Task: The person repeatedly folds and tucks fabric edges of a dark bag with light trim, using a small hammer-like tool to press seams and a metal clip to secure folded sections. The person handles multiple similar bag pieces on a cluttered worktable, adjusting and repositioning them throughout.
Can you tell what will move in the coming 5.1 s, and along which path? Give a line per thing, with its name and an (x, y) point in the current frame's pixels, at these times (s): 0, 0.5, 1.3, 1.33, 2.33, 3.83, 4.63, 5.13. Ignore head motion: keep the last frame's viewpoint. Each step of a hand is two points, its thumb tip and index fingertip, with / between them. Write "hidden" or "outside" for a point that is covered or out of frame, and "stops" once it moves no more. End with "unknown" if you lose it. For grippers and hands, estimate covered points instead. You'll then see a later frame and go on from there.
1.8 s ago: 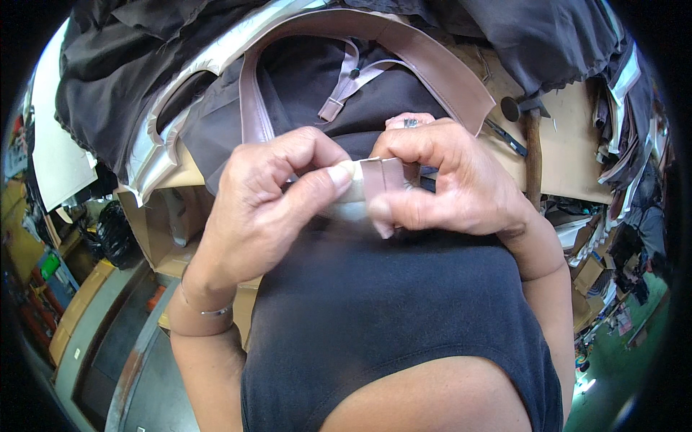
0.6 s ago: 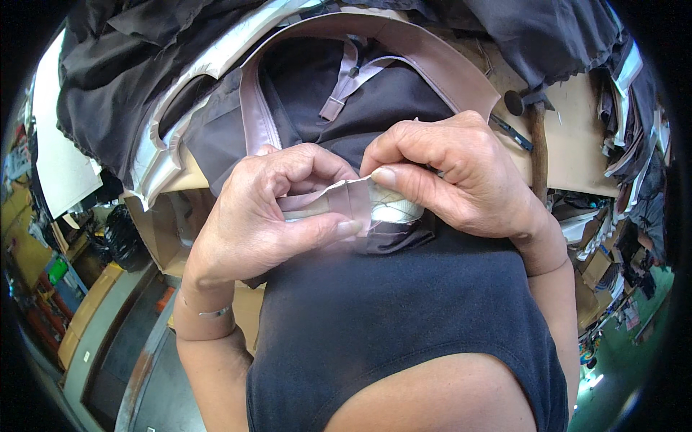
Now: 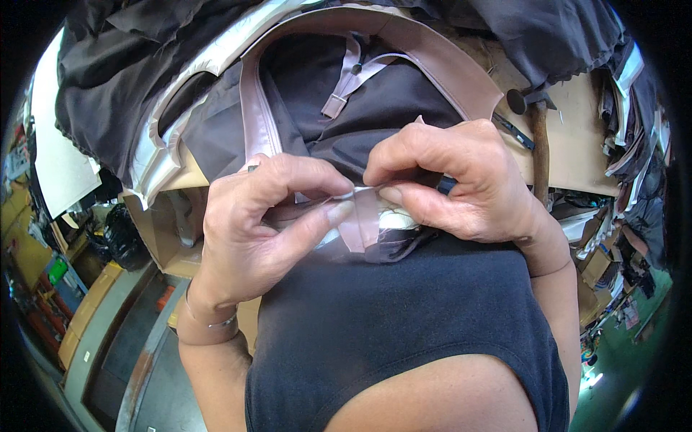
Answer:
dark bag lining with pink trim: (341, 119) (338, 130) (338, 147) (337, 147) (350, 139) (352, 149) (351, 148) (343, 143)
left hand: (340, 213)/(333, 188) (337, 246)/(350, 239) (339, 239)/(340, 237) (341, 244)/(340, 239) (356, 249)/(356, 242) (372, 290)/(366, 279) (364, 274)/(351, 271) (362, 269)/(352, 267)
right hand: (389, 198)/(376, 180) (381, 206)/(379, 205) (375, 234)/(381, 227) (376, 234)/(383, 229) (398, 241)/(398, 216) (394, 265)/(410, 256) (409, 243)/(422, 233) (404, 250)/(417, 240)

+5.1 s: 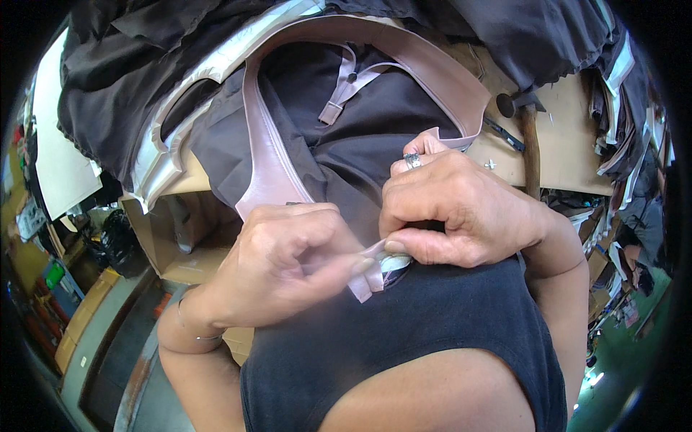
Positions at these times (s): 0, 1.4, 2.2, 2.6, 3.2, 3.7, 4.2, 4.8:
dark bag lining with pink trim: (341, 146) (327, 113) (293, 114) (283, 124) (298, 93) (311, 124) (107, 79) (277, 41)
left hand: (359, 264)/(350, 262) (371, 252)/(360, 237) (374, 242)/(358, 222) (362, 234)/(338, 218) (321, 146)/(311, 142) (257, 96)/(257, 82) unknown
right hand: (399, 245)/(410, 235) (385, 260)/(390, 237) (396, 243)/(407, 228) (403, 220)/(404, 206) (395, 115)/(393, 122) (358, 255)/(360, 250) (351, 170)/(335, 152) (518, 142)/(530, 128)

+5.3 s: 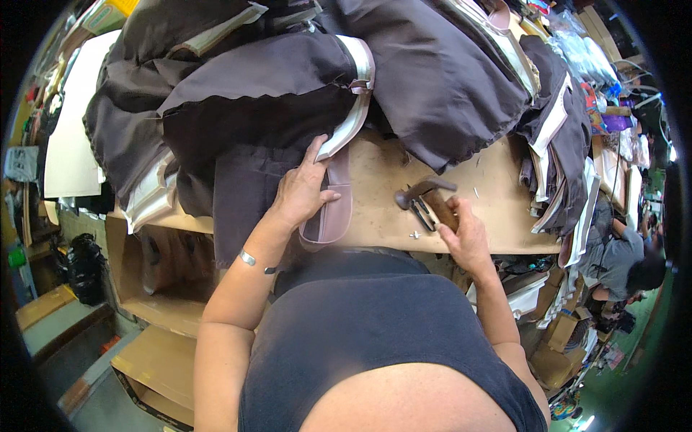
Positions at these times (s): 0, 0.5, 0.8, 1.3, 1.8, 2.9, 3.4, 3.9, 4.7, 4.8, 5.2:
dark bag lining with pink trim: (270, 135) (271, 137) (271, 135) (268, 134) (267, 134) (254, 122) (194, 169) (178, 151) (463, 44) (466, 38) (451, 43)
wooden-handled hammer: (438, 207) (392, 182) (398, 189) (382, 201) (388, 207) (455, 201) stops
left hand: (334, 197)/(332, 150) (336, 197)/(333, 148) (336, 197)/(334, 148) (319, 177)/(331, 156) (336, 185)/(333, 155) (193, 151)/(192, 107) (97, 211)/(86, 154) (88, 166)/(84, 108) unknown
right hand: (439, 224)/(448, 200) (390, 187)/(381, 167) (397, 197)/(387, 179) (388, 204)/(368, 184) (394, 212)/(376, 195) (343, 181)/(331, 172) (324, 206)/(334, 160) (221, 163)/(206, 129) (552, 44)/(549, 26) (532, 35)/(533, 24) outside

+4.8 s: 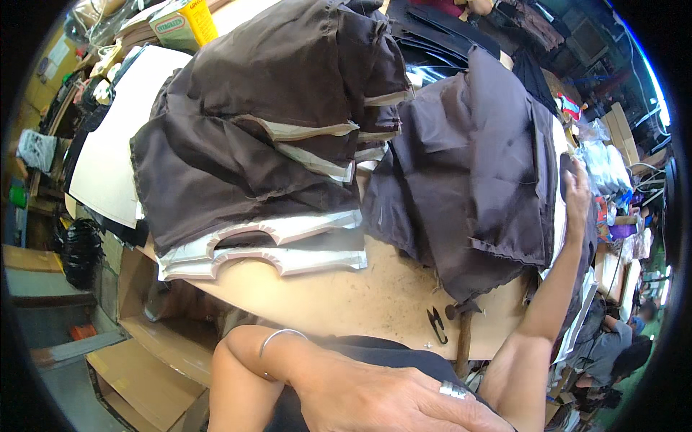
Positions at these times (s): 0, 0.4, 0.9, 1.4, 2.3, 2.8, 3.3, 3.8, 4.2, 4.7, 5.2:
dark bag lining with pink trim: (508, 167) (496, 175) stops
dark bag lining with pink trim: (238, 184) (238, 184) (228, 183) (246, 178) (228, 195) (207, 189) (89, 237) (239, 232) (265, 219) (261, 221) (260, 242)
left hand: outside (364, 312)/(374, 283) (287, 241)/(285, 213) (281, 240)/(283, 231) (270, 225)/(267, 218) (163, 224)/(175, 214) (90, 252)/(87, 233) (246, 200)/(256, 189) (320, 217)/(314, 209) (318, 216)/(314, 208) (320, 226)/(318, 202)
right hand: (566, 175)/(569, 161) (528, 160)/(546, 131) (333, 205)/(331, 186) (338, 178)/(345, 179) (305, 210)/(301, 201) (302, 236)/(295, 211) (301, 236)/(295, 211) (349, 182)/(348, 161) (350, 217)/(349, 210) (572, 110)/(566, 106) (341, 281)/(341, 275)

